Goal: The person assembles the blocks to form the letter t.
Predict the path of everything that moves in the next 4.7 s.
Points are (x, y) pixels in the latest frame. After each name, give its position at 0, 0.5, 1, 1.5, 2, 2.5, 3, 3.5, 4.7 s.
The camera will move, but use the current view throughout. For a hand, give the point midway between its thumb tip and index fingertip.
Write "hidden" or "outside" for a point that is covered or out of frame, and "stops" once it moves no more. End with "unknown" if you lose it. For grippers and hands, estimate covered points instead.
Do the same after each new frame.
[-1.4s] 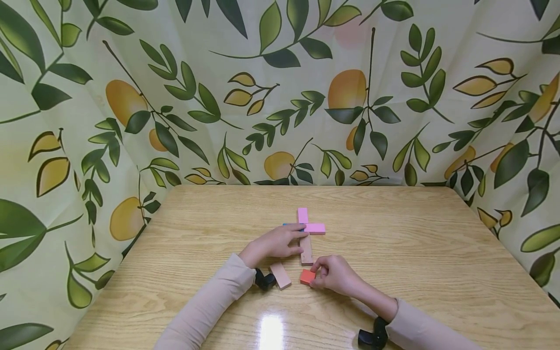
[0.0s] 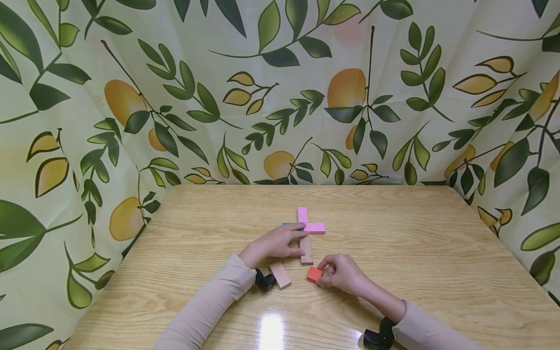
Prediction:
right hand: (321, 280) (322, 278) (323, 278) (322, 277) (321, 278) (320, 278) (319, 278) (318, 276) (292, 284)

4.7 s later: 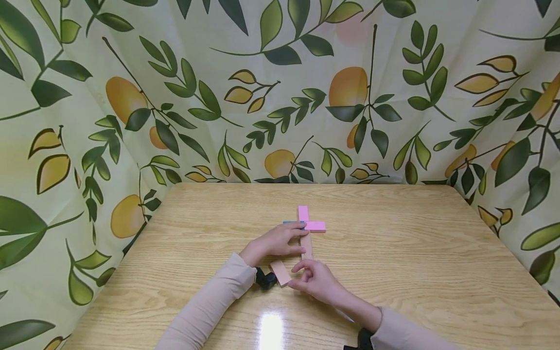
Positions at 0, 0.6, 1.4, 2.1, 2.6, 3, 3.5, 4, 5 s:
plain wooden rectangular block: (280, 272) (280, 272) (280, 272) (282, 274) (284, 276) (287, 277) (288, 278) (288, 278) (291, 281)

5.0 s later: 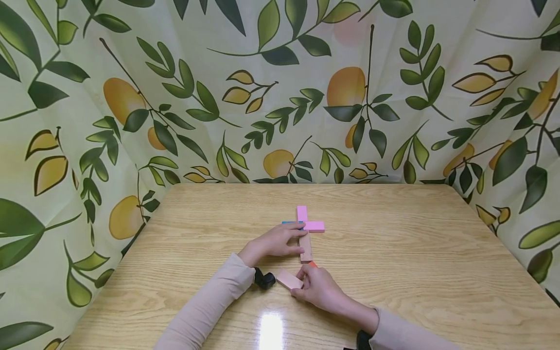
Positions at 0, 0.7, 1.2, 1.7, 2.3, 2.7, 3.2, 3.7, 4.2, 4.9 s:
plain wooden rectangular block: (290, 281) (293, 283) (295, 284) (296, 286) (298, 288) (300, 289) (303, 291) (304, 292) (306, 293) (309, 294)
right hand: (296, 292) (300, 294) (300, 295) (303, 296) (306, 298) (308, 299) (310, 301) (312, 301) (315, 301) (318, 302)

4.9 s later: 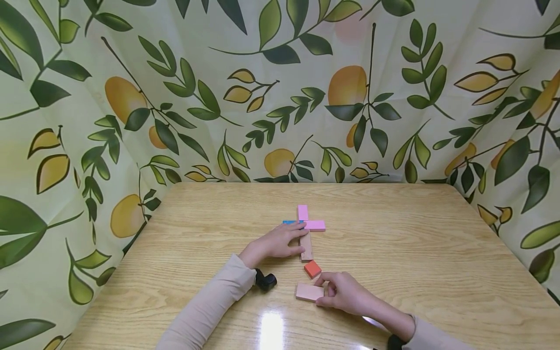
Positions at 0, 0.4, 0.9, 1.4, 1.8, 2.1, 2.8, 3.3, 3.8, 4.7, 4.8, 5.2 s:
plain wooden rectangular block: (310, 293) (311, 293) (314, 292) (318, 292) (319, 292) (321, 291) (324, 291) (325, 291) (327, 289) (331, 287) stops
right hand: (318, 301) (320, 300) (323, 299) (326, 299) (328, 298) (329, 296) (332, 296) (334, 296) (335, 294) (339, 292) stops

